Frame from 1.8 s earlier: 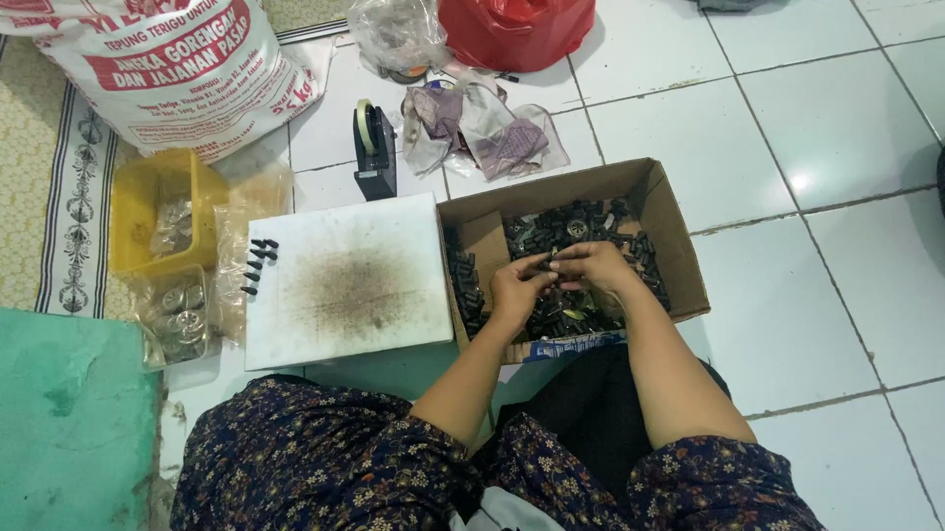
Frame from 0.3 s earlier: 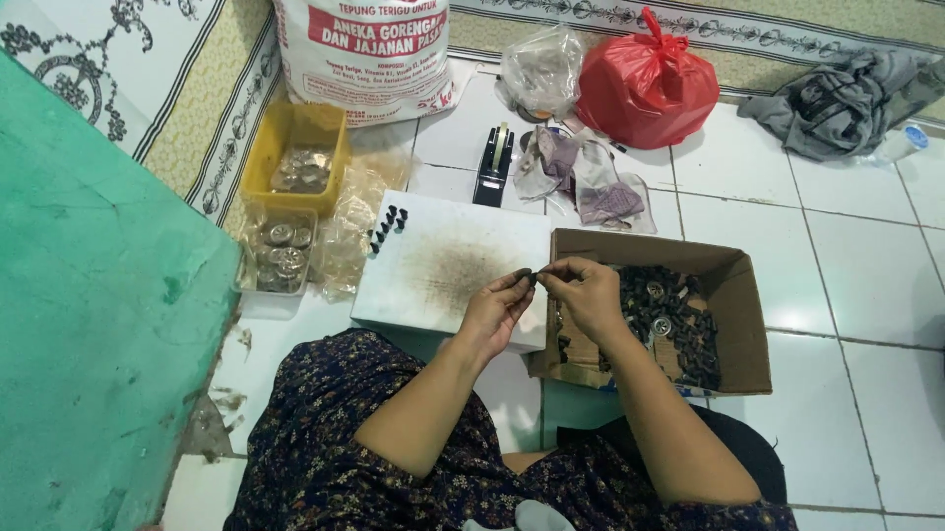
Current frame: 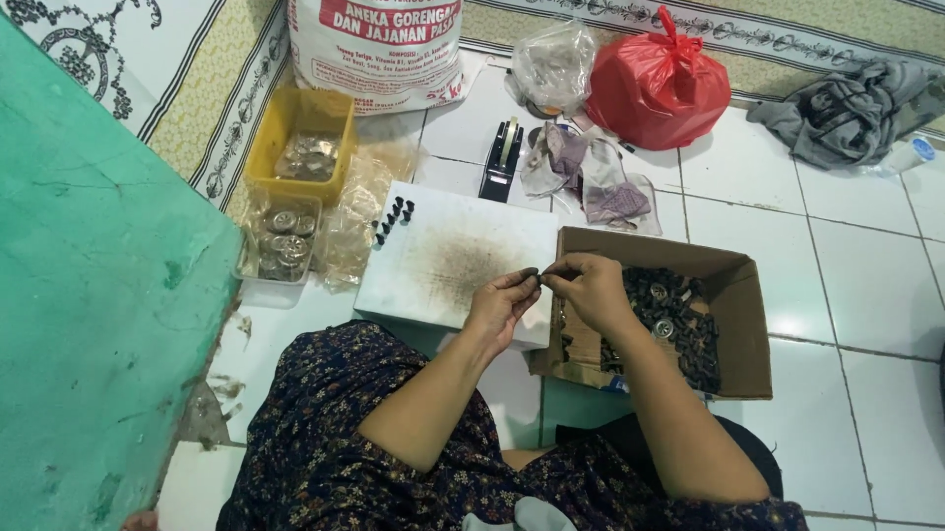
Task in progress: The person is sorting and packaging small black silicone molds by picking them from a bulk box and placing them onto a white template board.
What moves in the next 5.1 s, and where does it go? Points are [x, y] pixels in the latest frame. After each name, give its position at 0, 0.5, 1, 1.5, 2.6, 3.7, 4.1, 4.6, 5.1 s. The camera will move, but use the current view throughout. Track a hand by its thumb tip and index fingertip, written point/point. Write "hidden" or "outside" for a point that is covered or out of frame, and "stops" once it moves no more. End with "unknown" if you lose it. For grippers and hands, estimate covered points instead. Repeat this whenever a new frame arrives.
small black silicone mold: [537, 279] [539, 278] [531, 276] [422, 252] [417, 232] stops
left hand: [536, 280]/[534, 271] [533, 280]/[532, 274] [528, 273]/[527, 270] [410, 254]/[412, 251] [392, 239]/[397, 241] [631, 347]/[630, 345] [649, 333]/[660, 307] [643, 326]/[645, 317] [635, 321]/[641, 318]
right hand: [549, 277]/[546, 268] [541, 276]/[542, 275] [533, 273]/[535, 268] [423, 256]/[430, 245] [410, 228]/[410, 221] [654, 329]/[661, 321] [662, 320]/[659, 317] [652, 323]/[651, 317] [646, 312]/[639, 317]

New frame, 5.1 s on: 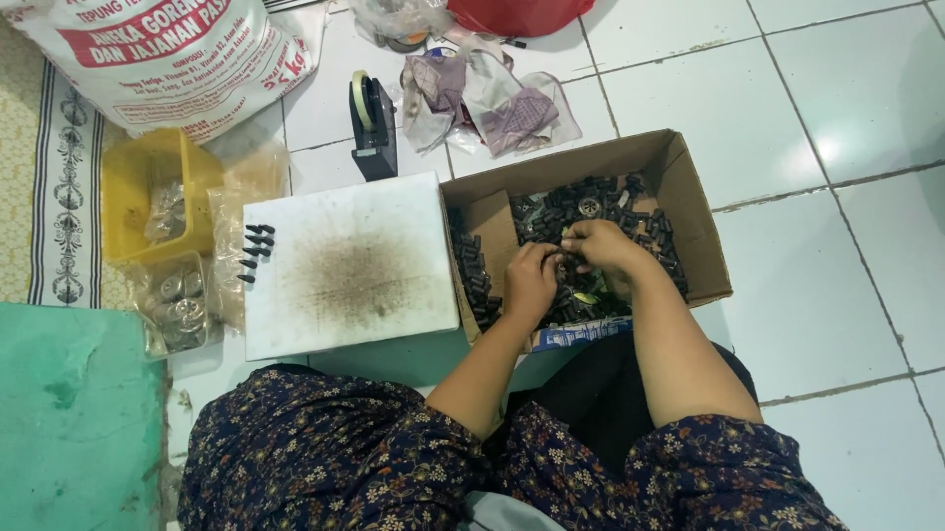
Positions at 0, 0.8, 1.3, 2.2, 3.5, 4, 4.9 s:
small black silicone mold: [564, 246] [544, 224] [411, 271] [397, 270] [341, 271] [284, 261] [282, 263]
left hand: [551, 257]/[556, 250] [502, 244]/[498, 235] [408, 286]/[406, 272] [401, 277]/[402, 265] [337, 276]/[340, 268] [260, 293]/[250, 287] [395, 255]/[385, 243]
right hand: [564, 240]/[562, 246] [539, 225]/[549, 212] [414, 273]/[412, 256] [396, 269]/[390, 258] [338, 277]/[344, 259] [284, 263]/[290, 256] [462, 199]/[463, 187]

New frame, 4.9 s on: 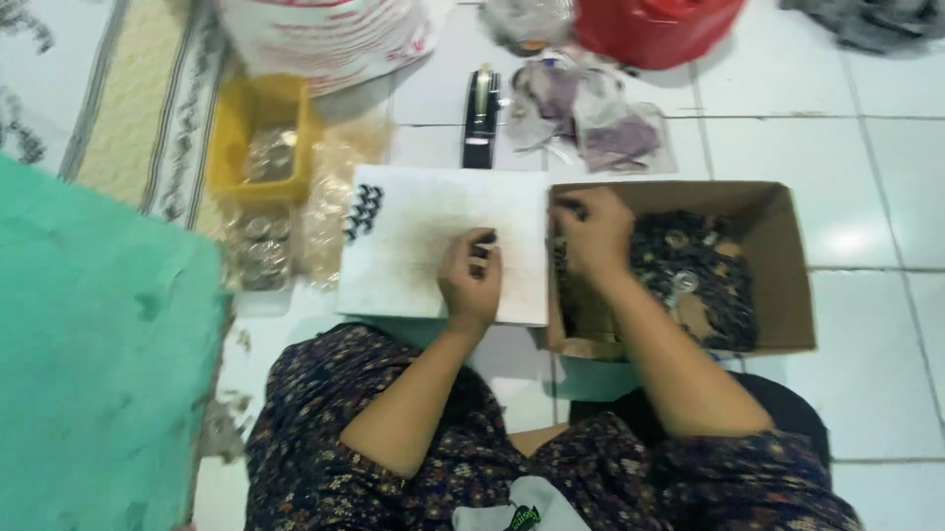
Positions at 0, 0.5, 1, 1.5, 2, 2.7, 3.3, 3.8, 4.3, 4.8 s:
small black silicone mold: hidden hidden hidden hidden [689, 259] [538, 249] [517, 256] [513, 260] [515, 262] [477, 251]
left hand: [493, 247]/[489, 234] [653, 300]/[657, 288] [649, 287]/[646, 287] [650, 280]/[649, 284] [653, 260]/[647, 251] [530, 265]/[523, 248] [523, 265]/[516, 253] [522, 265]/[517, 253] [519, 266]/[515, 253] [478, 250]/[475, 238]
right hand: [560, 207]/[564, 196] [686, 292]/[678, 279] [663, 284]/[661, 288] [670, 288]/[667, 283] [684, 257]/[686, 256] [540, 247]/[545, 234] [526, 250]/[530, 238] [521, 258]/[519, 246] [516, 255]/[521, 251] [480, 243]/[483, 235]

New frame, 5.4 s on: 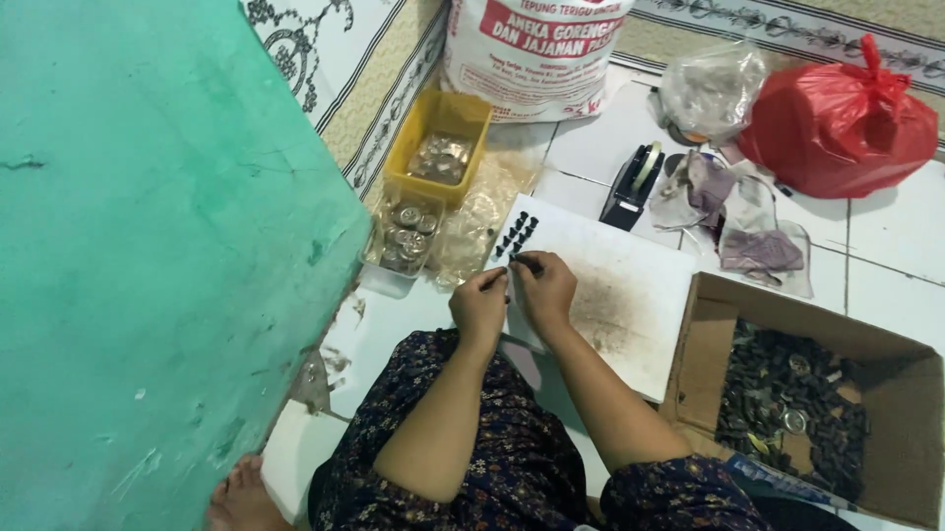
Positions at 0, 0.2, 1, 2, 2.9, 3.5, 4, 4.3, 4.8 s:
left hand: [505, 278]/[504, 271] [509, 279]/[508, 271] [513, 281]/[512, 272] [796, 391]/[806, 381] [774, 379]/[791, 367] [774, 380]/[773, 370] [774, 385]/[769, 374] [773, 387]/[762, 375] [761, 390]/[753, 379]
right hand: [514, 263]/[520, 258] [518, 262]/[519, 255] [522, 267]/[524, 256] [824, 396]/[830, 386] [780, 385]/[782, 376] [775, 395]/[778, 381] [775, 402]/[776, 389] [815, 392]/[830, 392] [779, 392]/[775, 387]

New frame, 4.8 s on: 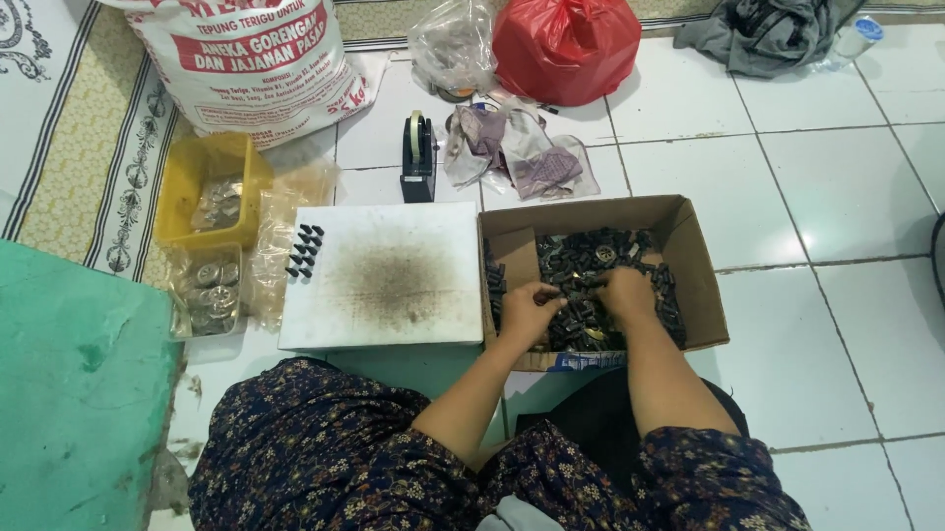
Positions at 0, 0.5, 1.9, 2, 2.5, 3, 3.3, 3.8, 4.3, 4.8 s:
small black silicone mold: hidden [594, 283] [433, 283] [434, 283] [430, 289] [392, 276] [357, 266] [336, 235] stops
left hand: [560, 298]/[555, 291] [561, 300]/[556, 294] [429, 290]/[430, 280] [430, 291]/[430, 282] [426, 293]/[428, 284] [385, 278]/[386, 270] [349, 269]/[352, 263] [332, 270]/[335, 265] [344, 265]/[343, 260] [504, 282]/[502, 267]
right hand: [602, 288]/[600, 284] [594, 289]/[599, 283] [435, 283]/[429, 270] [434, 284]/[428, 272] [428, 300]/[423, 284] [386, 277]/[387, 264] [348, 276]/[352, 259] [337, 240]/[333, 229] [350, 236]/[346, 223] [562, 238]/[566, 223]

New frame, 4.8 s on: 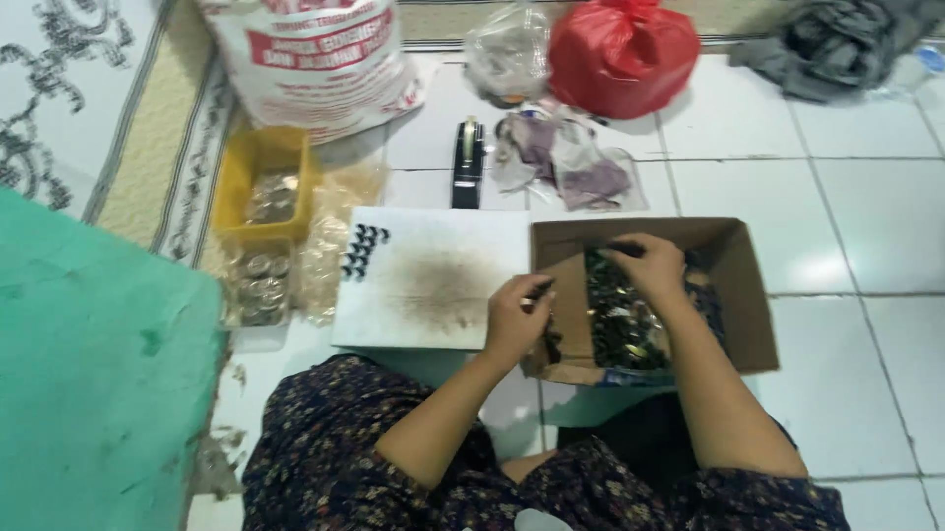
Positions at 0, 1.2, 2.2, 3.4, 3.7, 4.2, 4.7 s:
small black silicone mold: hidden [636, 298] [661, 293] [498, 310] [495, 316] [491, 305] [455, 287]
left hand: [554, 295]/[553, 280] [626, 295]/[626, 296] [626, 310]/[617, 298] [496, 312]/[496, 302] [495, 315]/[494, 305] [489, 307]/[487, 297] [450, 287]/[453, 281]
right hand: [610, 253]/[615, 239] [645, 301]/[643, 296] [659, 291]/[666, 288] [508, 305]/[497, 297] [500, 313]/[490, 308] [491, 306]/[491, 294] [454, 287]/[456, 274]

